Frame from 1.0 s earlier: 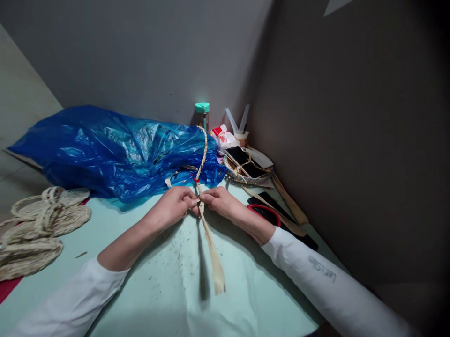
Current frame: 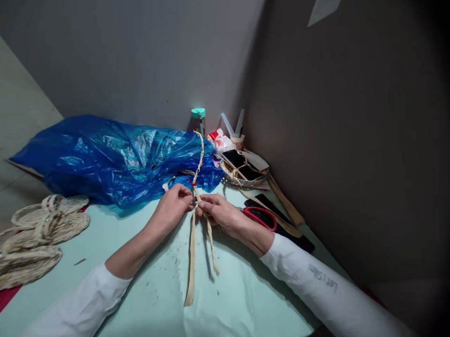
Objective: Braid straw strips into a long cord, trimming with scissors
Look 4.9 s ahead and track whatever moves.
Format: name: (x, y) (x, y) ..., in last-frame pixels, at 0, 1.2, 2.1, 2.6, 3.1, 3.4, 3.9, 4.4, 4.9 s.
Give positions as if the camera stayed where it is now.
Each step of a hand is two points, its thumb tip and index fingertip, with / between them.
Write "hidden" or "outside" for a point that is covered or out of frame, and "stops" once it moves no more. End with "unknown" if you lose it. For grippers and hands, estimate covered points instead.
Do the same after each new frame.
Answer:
flat straw strip: (271, 213) (271, 213) (251, 198) (242, 242) (240, 243) (237, 245) hidden hidden hidden
left hand: (195, 197)/(192, 195) (204, 207)/(193, 212) (203, 205)/(194, 210) (202, 204)/(199, 209) (204, 202)/(201, 207) (203, 202)/(201, 208) (203, 208)/(203, 214) (201, 209)/(203, 209) (200, 209)/(197, 215)
right hand: (198, 205)/(197, 213) (207, 218)/(201, 210) (236, 199)/(237, 204) (213, 211)/(210, 207) (216, 209)/(212, 215) (211, 206)/(211, 217) (204, 222)/(201, 222) (201, 222)/(198, 217) (196, 205)/(197, 214)

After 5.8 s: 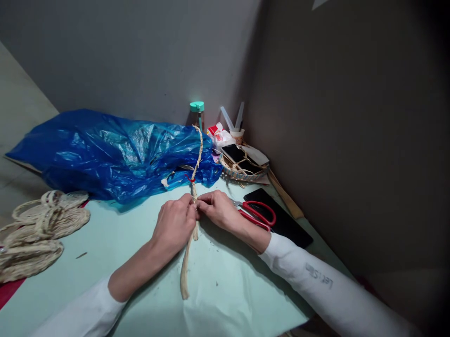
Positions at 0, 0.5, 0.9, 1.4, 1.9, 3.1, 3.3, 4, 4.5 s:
left hand: (194, 205)/(192, 214) (201, 208)/(199, 212) (203, 202)/(202, 204) (202, 207)/(195, 217) (200, 206)/(201, 209) (201, 219)/(203, 224) (204, 228)/(207, 229) (206, 206)/(202, 210) (202, 208)/(199, 218)
right hand: (200, 205)/(200, 216) (195, 203)/(201, 210) (193, 202)/(200, 210) (207, 207)/(208, 209) (195, 228)/(193, 223) (202, 209)/(207, 221) (199, 208)/(206, 220) (199, 205)/(199, 217) (212, 208)/(214, 215)

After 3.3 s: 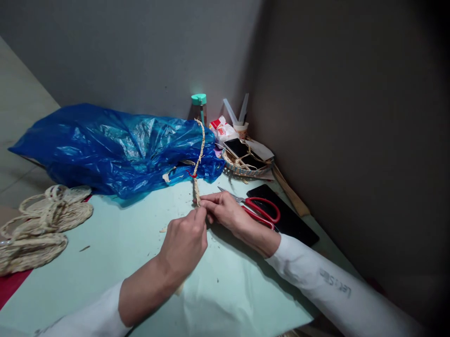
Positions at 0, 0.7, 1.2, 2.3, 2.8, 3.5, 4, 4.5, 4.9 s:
red-handled scissors: (253, 207) (253, 207) (253, 207) (253, 207) (253, 207) (242, 205) (215, 209) (208, 215) (209, 215)
left hand: (205, 224)/(209, 225) (207, 202)/(204, 206) (203, 204)/(200, 214) (199, 203)/(204, 201) (202, 205)/(198, 208) (197, 203)/(194, 207) (195, 200)/(192, 203) (195, 203)/(193, 202) (197, 202)/(196, 204)
right hand: (200, 204)/(207, 216) (200, 201)/(200, 214) (214, 204)/(216, 211) (228, 202)/(233, 203) (211, 201)/(209, 207) (253, 211)/(255, 212) (218, 225)/(218, 208) (210, 222)/(213, 216) (207, 221)/(213, 218)

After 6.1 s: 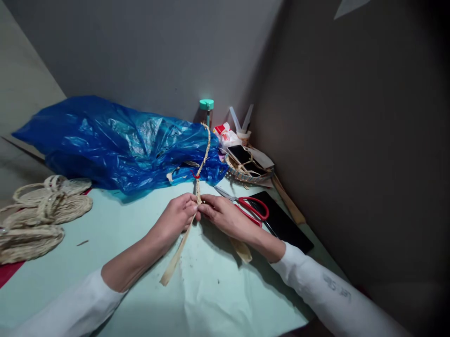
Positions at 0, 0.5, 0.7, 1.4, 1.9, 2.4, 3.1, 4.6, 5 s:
left hand: (202, 206)/(201, 208) (200, 210)/(197, 205) (200, 211)/(202, 205) (204, 233)/(215, 226) (211, 205)/(209, 210) (211, 208)/(208, 209) (207, 206)/(206, 218) (202, 211)/(197, 220) (212, 227)/(212, 232)
right hand: (197, 205)/(198, 214) (206, 207)/(207, 217) (201, 206)/(207, 216) (203, 205)/(206, 213) (205, 202)/(206, 213) (208, 208)/(210, 220) (207, 218)/(209, 218) (207, 208)/(215, 219) (207, 208)/(209, 224)

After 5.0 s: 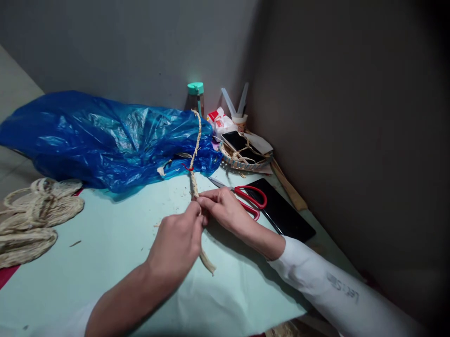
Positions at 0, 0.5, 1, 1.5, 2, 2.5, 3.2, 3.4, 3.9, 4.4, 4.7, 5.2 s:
left hand: (204, 220)/(204, 226) (200, 197)/(199, 198) (200, 204)/(196, 212) (199, 204)/(201, 208) (197, 206)/(199, 209) (201, 210)/(201, 209) (194, 207)/(188, 225) (196, 206)/(197, 221) (193, 201)/(189, 222) (203, 200)/(203, 207) (201, 207)/(196, 216) (198, 207)/(192, 218)
right hand: (198, 201)/(201, 217) (196, 202)/(200, 217) (205, 205)/(208, 215) (203, 215)/(202, 215) (204, 193)/(204, 202) (196, 198)/(199, 213) (199, 204)/(206, 220) (200, 200)/(199, 219) (196, 201)/(202, 216) (197, 211)/(194, 213) (204, 211)/(201, 202) (202, 226)/(195, 211)

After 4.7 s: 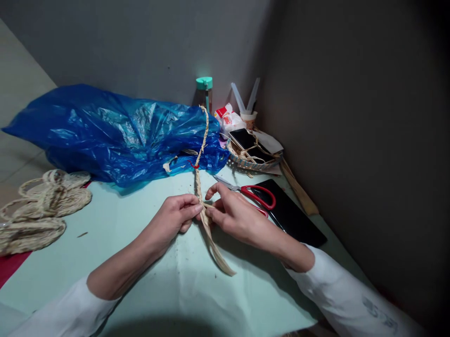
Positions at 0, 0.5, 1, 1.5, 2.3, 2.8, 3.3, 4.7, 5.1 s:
braided straw cord: (198, 181) (194, 181) (193, 181) (193, 182) (194, 181) (192, 181) (186, 177) (181, 178) (187, 179)
red-handled scissors: (250, 195) (250, 195) (250, 195) (250, 195) (250, 195) (238, 194) (235, 197) (219, 219) (211, 222)
left hand: (205, 206)/(199, 215) (202, 206)/(196, 217) (202, 210)/(198, 218) (201, 213)/(198, 217) (205, 207)/(201, 213) (201, 203)/(200, 212) (194, 196)/(190, 206) (191, 202)/(188, 197) (197, 206)/(202, 200)
right hand: (208, 210)/(206, 201) (206, 226)/(199, 210) (208, 217)/(205, 214) (203, 221)/(204, 216) (211, 208)/(215, 220) (240, 197)/(244, 195) (238, 201)/(241, 190) (217, 225)/(218, 206) (215, 224)/(216, 221)

